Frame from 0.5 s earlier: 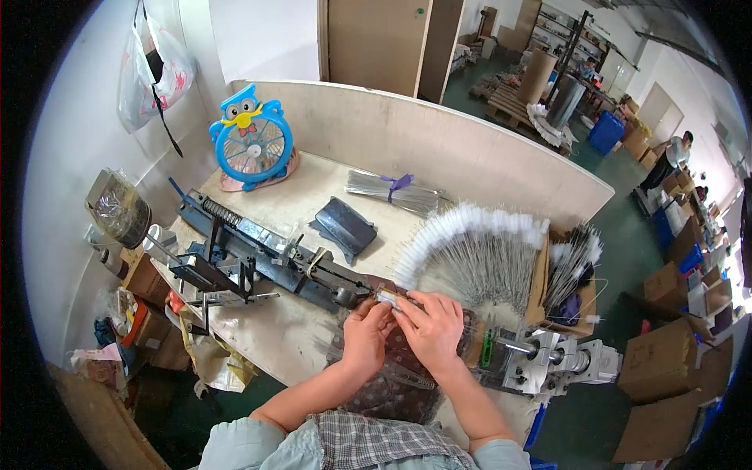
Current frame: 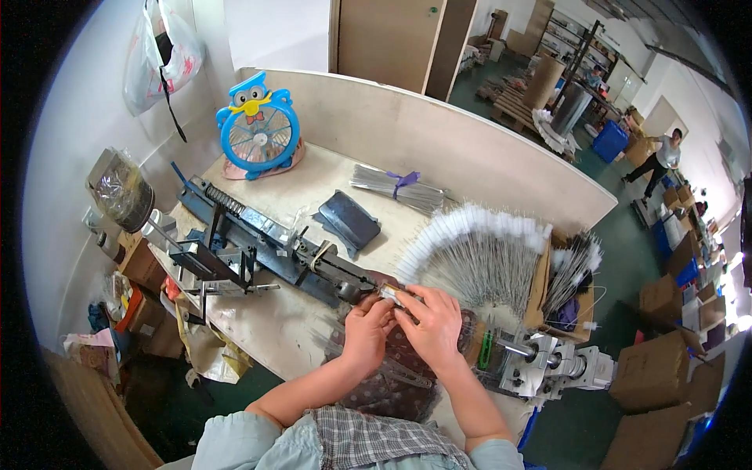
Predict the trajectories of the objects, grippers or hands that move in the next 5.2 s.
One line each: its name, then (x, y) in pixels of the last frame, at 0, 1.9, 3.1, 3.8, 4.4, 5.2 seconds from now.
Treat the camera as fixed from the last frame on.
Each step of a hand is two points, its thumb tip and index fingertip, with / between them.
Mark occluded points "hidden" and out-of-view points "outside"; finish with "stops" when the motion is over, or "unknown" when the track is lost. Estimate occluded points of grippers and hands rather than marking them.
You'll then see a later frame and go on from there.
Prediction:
yellow bristle clip: (394, 289) (381, 311) stops
twisted wire brush with white bristles: (389, 296) (408, 301) (408, 301) hidden hidden hidden
thin metal wire stem: hidden hidden hidden (461, 327) (442, 322) (439, 320)
white clamp handle: hidden (335, 299) (335, 299) (335, 299) (330, 302) (358, 314)
left hand: (388, 300)/(384, 299) (195, 309)/(202, 307) (428, 372)/(430, 380) (444, 333)/(448, 321) (326, 298)/(345, 306) (371, 328)/(363, 327)
right hand: (401, 312)/(401, 296) (433, 379)/(441, 376) (578, 356)/(581, 342) (470, 332)/(471, 331) (373, 295)/(379, 293) (383, 319)/(385, 306)

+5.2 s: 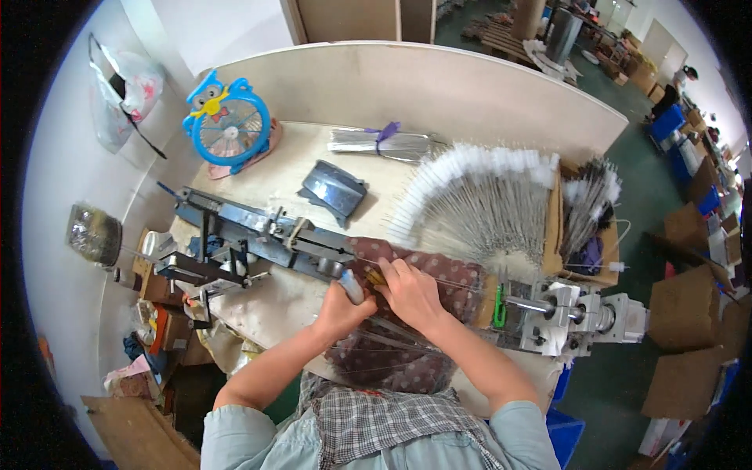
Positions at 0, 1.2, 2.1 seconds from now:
yellow bristle clip: (376, 280) (422, 277) (392, 268)
left hand: (374, 299)/(366, 299) (407, 279)/(417, 282) (362, 260)/(391, 268)
right hand: (383, 288)/(383, 274) (433, 279)/(434, 266) (393, 269)/(399, 262)

